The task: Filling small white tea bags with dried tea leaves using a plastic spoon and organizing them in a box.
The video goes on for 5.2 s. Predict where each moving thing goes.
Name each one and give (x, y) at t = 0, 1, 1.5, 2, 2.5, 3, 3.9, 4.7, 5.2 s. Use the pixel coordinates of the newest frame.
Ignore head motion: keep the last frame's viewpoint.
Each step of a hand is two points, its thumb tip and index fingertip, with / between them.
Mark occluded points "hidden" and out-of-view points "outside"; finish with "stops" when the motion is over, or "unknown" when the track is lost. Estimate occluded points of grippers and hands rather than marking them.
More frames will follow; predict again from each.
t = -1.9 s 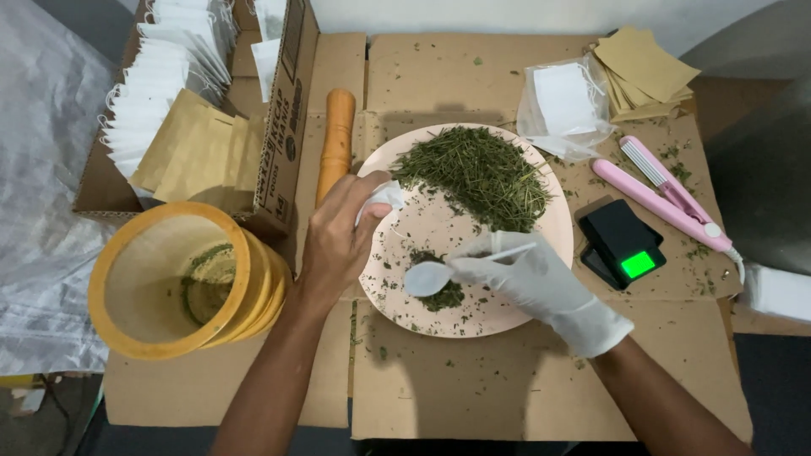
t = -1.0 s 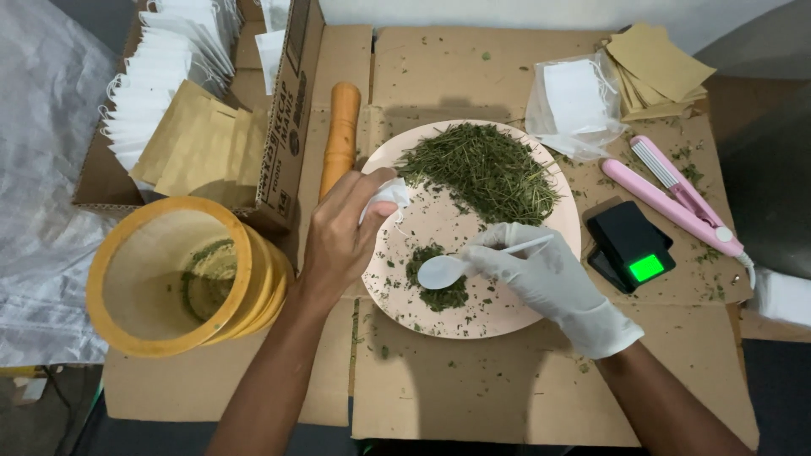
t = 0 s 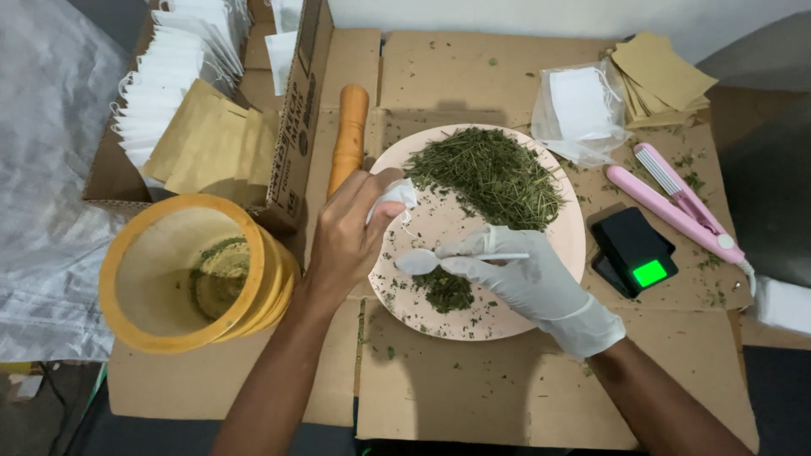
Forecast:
white plastic spoon: (442, 260) (463, 213) (472, 218) (507, 237) (522, 229) (497, 264) (512, 225) (515, 205) (523, 206)
small white tea bag: (398, 196) (397, 197) (402, 197) (402, 196) (404, 199) (405, 205) (419, 213) (418, 224) (419, 224)
left hand: (404, 208)/(397, 189) (406, 206)/(402, 182) (406, 209)/(409, 179) (405, 207)/(409, 176) (404, 212)/(409, 183) (406, 214)/(411, 185) (419, 219)/(425, 196) (457, 256)/(425, 193) (452, 250)/(429, 197)
right hand: (442, 265)/(448, 257) (464, 220)/(468, 205) (475, 223)/(476, 211) (514, 229)/(507, 226) (537, 209)/(534, 217) (498, 230)/(498, 256) (529, 203)/(519, 216) (532, 175)/(519, 189) (542, 177)/(528, 186)

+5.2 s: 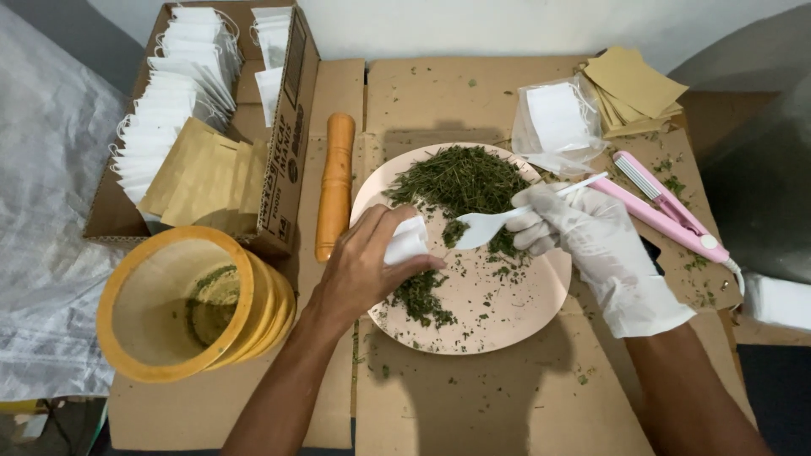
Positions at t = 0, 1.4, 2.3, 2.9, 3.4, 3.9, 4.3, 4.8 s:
white plastic spoon: (506, 218) (455, 219) (471, 217) (468, 250) (474, 268) (500, 207) (432, 219) (471, 225)
small white tea bag: (407, 241) (408, 244) (406, 234) (397, 227) (399, 228) (407, 235) (409, 235) (396, 227)
left hand: (440, 264)/(415, 214) (439, 276)/(424, 217) (438, 254)/(415, 199) (432, 246)/(394, 201) (434, 249)/(401, 199) (437, 262)/(411, 208) (429, 260)/(413, 210) (429, 249)/(401, 203)
right hand: (521, 190)/(509, 199) (455, 196)/(456, 206) (471, 218)/(470, 214) (482, 237)/(474, 242) (482, 241)/(476, 256) (516, 177)/(511, 192) (448, 228)/(454, 226) (468, 215)/(466, 237)

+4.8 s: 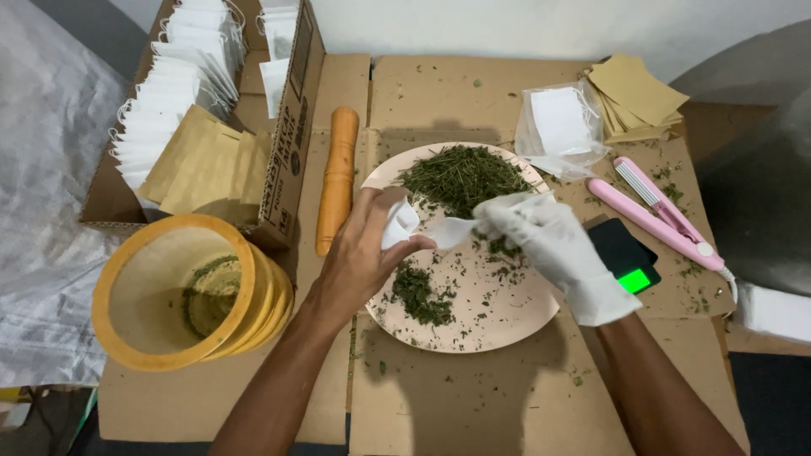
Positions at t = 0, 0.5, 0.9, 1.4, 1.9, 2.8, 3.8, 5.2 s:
white plastic spoon: (474, 224) (477, 269) (483, 257) (488, 210) (456, 198) (460, 208) (513, 270) (473, 219)
small white tea bag: (399, 224) (395, 228) (397, 226) (408, 237) (409, 238) (403, 235) (395, 233) (401, 240)
left hand: (432, 247)/(404, 200) (427, 246)/(401, 197) (432, 251)/(403, 199) (444, 266)/(416, 211) (442, 266)/(417, 216) (439, 265)/(412, 210) (432, 243)/(406, 202) (415, 248)/(411, 218)
right hand: (472, 214)/(468, 236) (488, 256)/(477, 258) (494, 230)/(485, 240) (508, 175)/(498, 187) (450, 187)/(453, 198) (471, 192)/(480, 231) (521, 239)/(519, 265) (492, 191)/(480, 208)

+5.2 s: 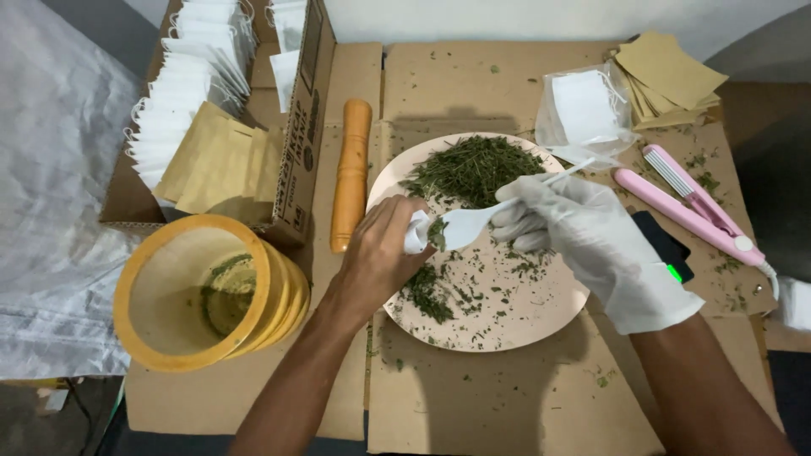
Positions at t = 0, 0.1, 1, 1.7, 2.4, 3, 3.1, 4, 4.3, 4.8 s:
white plastic spoon: (492, 212) (486, 211) (473, 195) (484, 223) (489, 265) (532, 187) (522, 183) (491, 228) (481, 238) (482, 234)
small white tea bag: (417, 233) (415, 233) (429, 223) (415, 207) (420, 209) (433, 218) (435, 218) (421, 211) stops
left hand: (432, 241)/(427, 210) (434, 240)/(427, 207) (454, 244)/(427, 180) (437, 212)/(415, 161) (439, 218)/(423, 170) (445, 234)/(434, 175) (448, 234)/(434, 173) (438, 224)/(419, 168) stops
right hand: (512, 182)/(500, 200) (508, 179)/(493, 199) (483, 173)/(477, 192) (495, 211)/(493, 212) (496, 236)/(492, 260) (562, 150)/(545, 167) (549, 153)/(534, 169) (504, 212)/(511, 258) (488, 236)/(479, 235) (490, 227)/(483, 241)

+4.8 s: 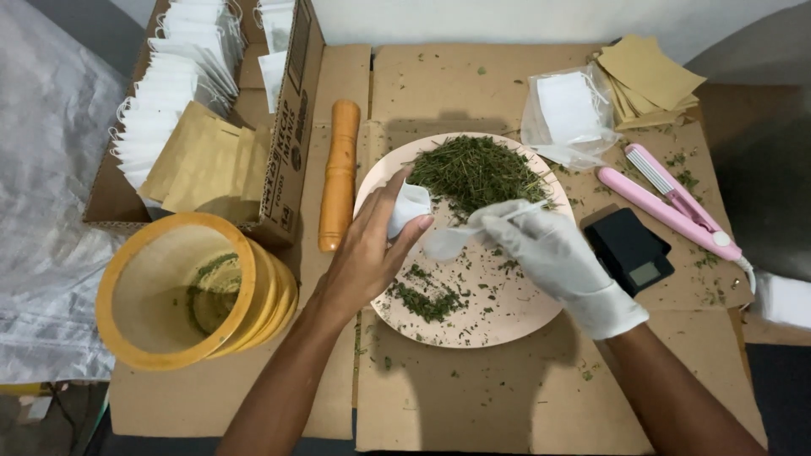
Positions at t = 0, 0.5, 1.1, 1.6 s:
white plastic spoon: (471, 232) (465, 246) (445, 262) (488, 290)
right hand: (479, 225)/(472, 239) (472, 240)/(468, 242) (452, 247)/(445, 251) (505, 275)/(495, 291)

